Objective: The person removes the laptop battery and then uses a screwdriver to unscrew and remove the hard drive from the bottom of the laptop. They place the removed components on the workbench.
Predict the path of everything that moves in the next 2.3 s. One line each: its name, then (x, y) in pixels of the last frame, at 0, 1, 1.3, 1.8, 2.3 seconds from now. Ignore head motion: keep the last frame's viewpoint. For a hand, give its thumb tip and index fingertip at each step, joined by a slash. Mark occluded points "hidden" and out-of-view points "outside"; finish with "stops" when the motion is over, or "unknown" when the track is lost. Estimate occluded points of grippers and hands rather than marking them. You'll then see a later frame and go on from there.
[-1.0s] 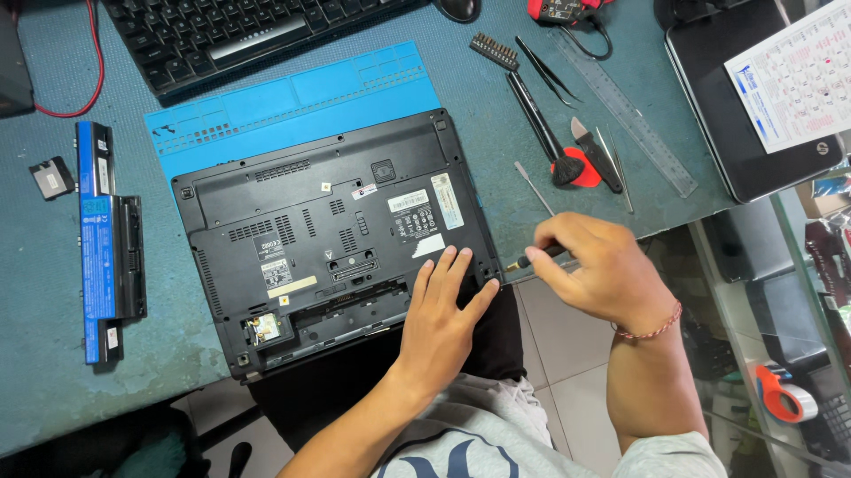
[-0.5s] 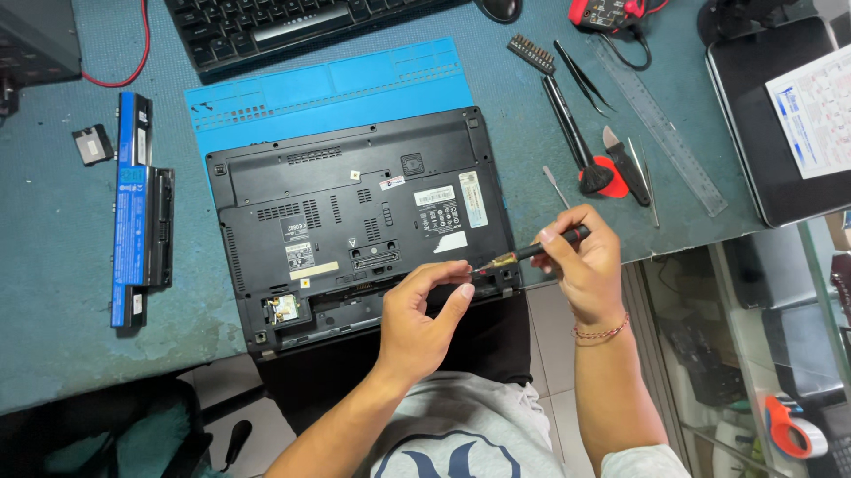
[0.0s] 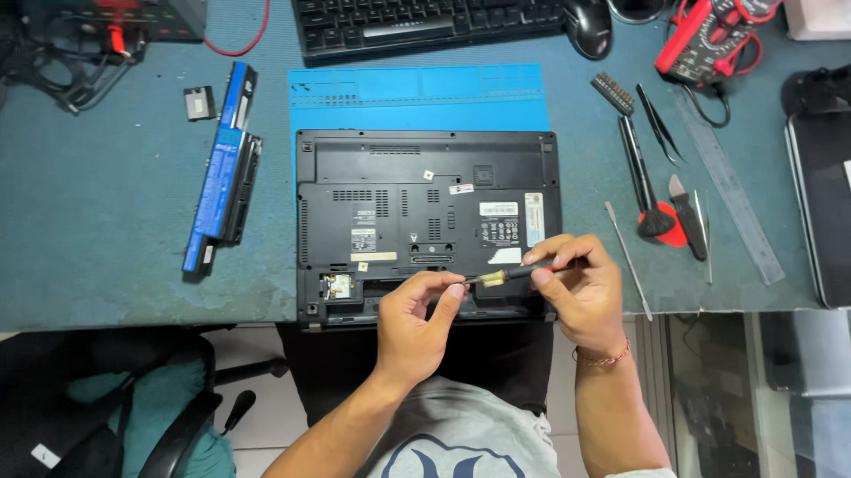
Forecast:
black screwdriver with yellowish collar: (524, 271) (445, 268) (487, 242) (503, 226) (501, 227)
tiny black screw: (464, 280) (384, 274) hidden hidden hidden
left hand: (460, 287)/(463, 280) (380, 278)/(381, 267) (300, 175)/(298, 172) (285, 88)/(297, 88) (286, 90)/(294, 71)
right hand: (534, 267)/(556, 267) (452, 273)/(458, 257) (500, 247)/(503, 234) (514, 233)/(519, 226) (511, 235)/(517, 225)

